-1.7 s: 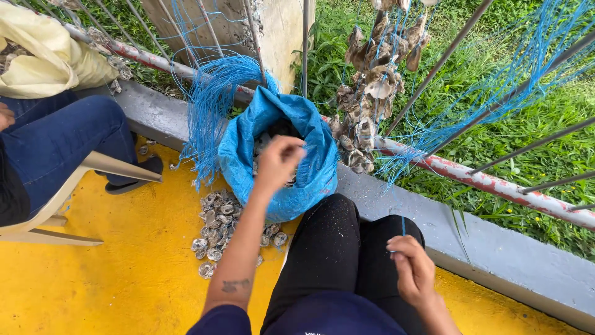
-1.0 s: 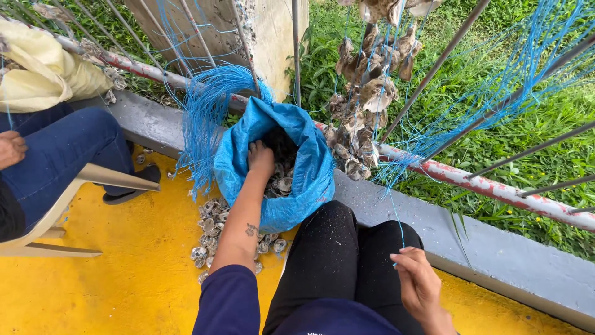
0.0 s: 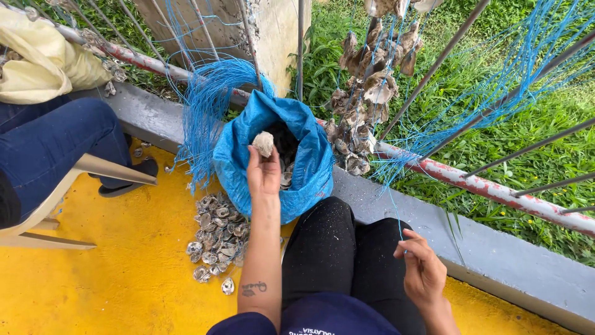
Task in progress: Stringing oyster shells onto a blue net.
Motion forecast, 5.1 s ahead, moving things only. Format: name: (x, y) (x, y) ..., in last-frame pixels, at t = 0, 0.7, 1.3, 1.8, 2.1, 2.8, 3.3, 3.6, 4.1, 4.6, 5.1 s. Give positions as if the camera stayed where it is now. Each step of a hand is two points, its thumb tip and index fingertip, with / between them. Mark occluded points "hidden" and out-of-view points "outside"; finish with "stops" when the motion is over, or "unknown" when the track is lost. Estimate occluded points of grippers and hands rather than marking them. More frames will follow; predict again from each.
blue nylon string: (400, 224) (399, 183) (383, 164) (374, 164) (372, 164) (383, 200) (378, 194) (380, 228) (385, 227) (370, 222) (374, 192)
pale oyster shell: (263, 143) (340, 151) (365, 166) (375, 180) (370, 182) (369, 219) (372, 214) (367, 206) (366, 206) (359, 235) (359, 233)
left hand: (249, 147)/(256, 140) (329, 157)/(314, 140) (357, 175)/(339, 154) (375, 193)/(377, 188) (368, 192)/(362, 171) (377, 221)/(376, 205) (380, 211)/(371, 201) (377, 208)/(369, 192) (374, 207)/(368, 201) (366, 232)/(363, 227) (362, 232)/(360, 229)
right hand: (405, 247)/(402, 243) (411, 194)/(408, 187) (388, 178)/(391, 171) (376, 192)/(377, 170) (378, 197)/(383, 195) (378, 219)/(378, 212) (388, 239)/(387, 235) (383, 250)/(381, 249) (398, 252)/(399, 251) (383, 221)/(368, 207) (381, 227)/(370, 211)

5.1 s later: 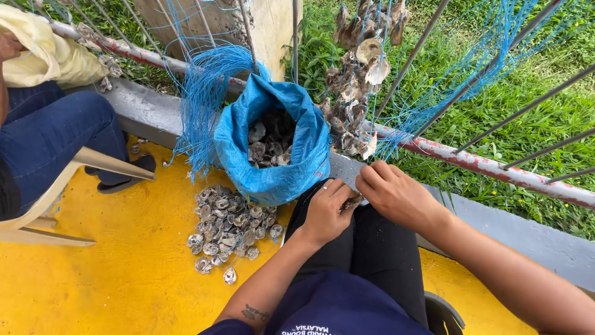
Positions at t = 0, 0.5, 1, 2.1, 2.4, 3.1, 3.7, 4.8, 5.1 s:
blue nylon string: (364, 162) (361, 174) (358, 200) (372, 191) (370, 173) (385, 167) (377, 160) (390, 166) (390, 163)
pale oyster shell: (351, 202) (351, 200) (349, 198) (365, 214) (368, 199) (386, 195) (372, 188) (385, 188) (390, 187)
left hand: (354, 201)/(352, 198) (355, 198)/(352, 194) (355, 198)/(353, 192) (372, 213)/(366, 206) (357, 201)/(353, 175) (275, 125)/(265, 124) (265, 125)/(262, 125) (287, 168)/(285, 155) (278, 149)/(274, 148)
right hand: (372, 196)/(362, 181) (376, 196)/(364, 184) (356, 232)/(351, 226) (343, 253)/(349, 250) (365, 232)/(360, 223) (405, 209)/(406, 207) (403, 200)/(400, 195) (394, 205)/(390, 202) (404, 203)/(399, 198)

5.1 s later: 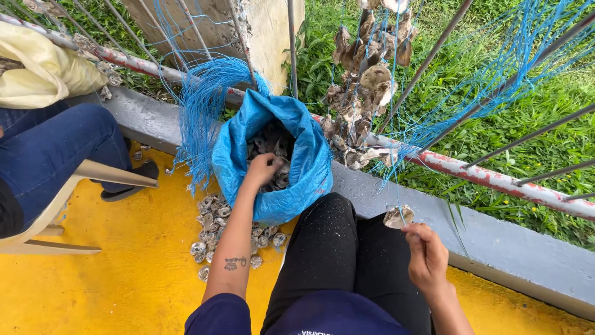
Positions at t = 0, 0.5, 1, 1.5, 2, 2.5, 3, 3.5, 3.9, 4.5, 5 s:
blue nylon string: (398, 191) (397, 190) (401, 191) (401, 191) (402, 193) (400, 194) (407, 194) (377, 184) (357, 162) (363, 160) (363, 157)
pale oyster shell: (398, 217) (396, 214) (400, 217) (399, 216) (399, 216) (396, 215) (405, 215) (378, 212) (355, 200) (369, 194) (373, 200)
brownish cupped oyster shell: hidden hidden hidden hidden hidden hidden (274, 151) (276, 129) (292, 124) (317, 145) (339, 160)
left hand: (282, 164)/(278, 163) (282, 183)/(275, 167) (274, 175)/(273, 167) (253, 141)/(252, 131) (252, 151)/(248, 145) (278, 171)/(260, 152) (267, 148)/(262, 145) (261, 124)/(265, 123) (278, 127)/(282, 122) (305, 133)/(311, 126) (339, 153)/(344, 144)
right hand: (413, 234)/(408, 229) (410, 229)/(404, 226) (413, 231)/(408, 228) (411, 231)/(406, 227) (409, 231)/(405, 226) (403, 232)/(398, 228) (416, 227)/(411, 223) (392, 193)/(386, 185) (360, 176)/(353, 170) (372, 167)/(368, 161) (371, 166)/(371, 160)

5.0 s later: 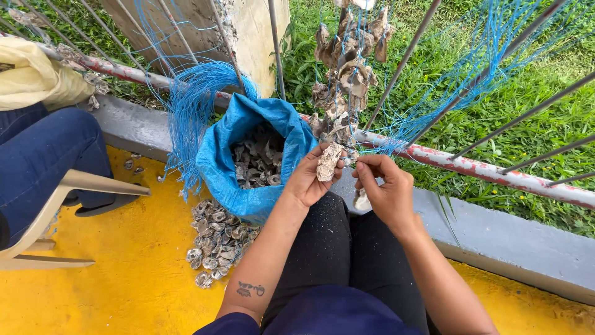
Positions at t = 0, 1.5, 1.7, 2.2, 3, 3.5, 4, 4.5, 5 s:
blue nylon string: (351, 158) (363, 178) (370, 189) (382, 189) (396, 208) (392, 202) (397, 188) (388, 190) (395, 185)
pale oyster shell: (363, 200) (372, 196) (379, 189) (382, 191) (388, 193) (385, 192) (404, 201) (391, 214) (393, 210)
brownish cupped oyster shell: (328, 162) (349, 188) (349, 189) hidden hidden hidden hidden hidden hidden
left hand: (328, 155)/(333, 146) (362, 187)/(358, 183) (367, 191)/(364, 188) (374, 216)/(385, 214) (384, 194)/(380, 189) (392, 191)/(384, 185) (395, 195)/(398, 186) (380, 190)/(376, 187) (393, 195)/(392, 192)
right hand: (359, 166)/(359, 160) (359, 200)/(362, 189) (362, 214)/(364, 210) (361, 249)/(360, 239) (409, 210)/(413, 207) (399, 209)/(401, 203) (409, 189)/(409, 185) (401, 195)/(402, 192) (402, 187)/(405, 184)

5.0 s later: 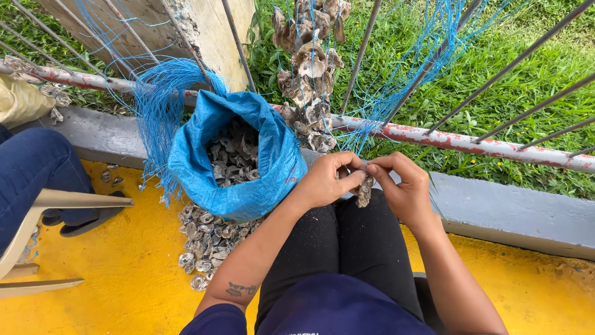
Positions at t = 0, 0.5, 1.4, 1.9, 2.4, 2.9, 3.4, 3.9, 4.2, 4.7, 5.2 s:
pale oyster shell: (364, 191) (359, 183) (371, 175) (357, 184) (356, 176) (363, 173) (362, 173) (364, 167) (354, 182) (349, 177) (360, 183)
left hand: (363, 177)/(363, 174) (364, 168)/(363, 169) (366, 165)/(364, 164) (355, 156)/(358, 158) (356, 152)/(359, 157) (360, 165)/(353, 163) (359, 170)/(354, 167) (350, 168)/(344, 168) (353, 162)/(345, 164) (363, 177)/(359, 171) (364, 185)/(359, 178)
right hand: (371, 167)/(374, 164) (373, 167)/(372, 156) (376, 165)/(375, 158) (370, 162)/(371, 160) (365, 162)/(371, 156) (370, 160)/(374, 159) (372, 157)/(375, 156) (372, 157)/(377, 156) (365, 177)/(368, 174) (370, 171)/(372, 169) (369, 173)/(372, 172)

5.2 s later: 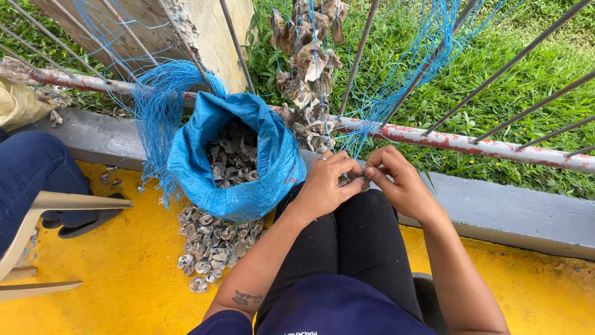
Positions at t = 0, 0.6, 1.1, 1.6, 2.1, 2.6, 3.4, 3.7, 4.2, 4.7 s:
pale oyster shell: (359, 181) (365, 189) (365, 191) (368, 193) (369, 192) (368, 188) (372, 179) (369, 178) (368, 175) (363, 171)
left hand: (363, 184)/(358, 177) (366, 172)/(365, 169) (367, 169)/(364, 169) (369, 174)/(367, 173) (369, 176)/(368, 173) (366, 171)/(367, 173) (366, 167)/(364, 166) (365, 166)/(363, 165) (366, 168)/(367, 163) (362, 165)/(363, 164)
right hand: (368, 171)/(371, 170) (373, 167)/(377, 162) (373, 165)/(378, 161) (375, 165)/(379, 162) (374, 168)/(377, 164) (376, 173)/(371, 163) (378, 169)/(377, 160) (377, 170)/(377, 163) (376, 168)/(379, 161) (375, 165)/(374, 158)

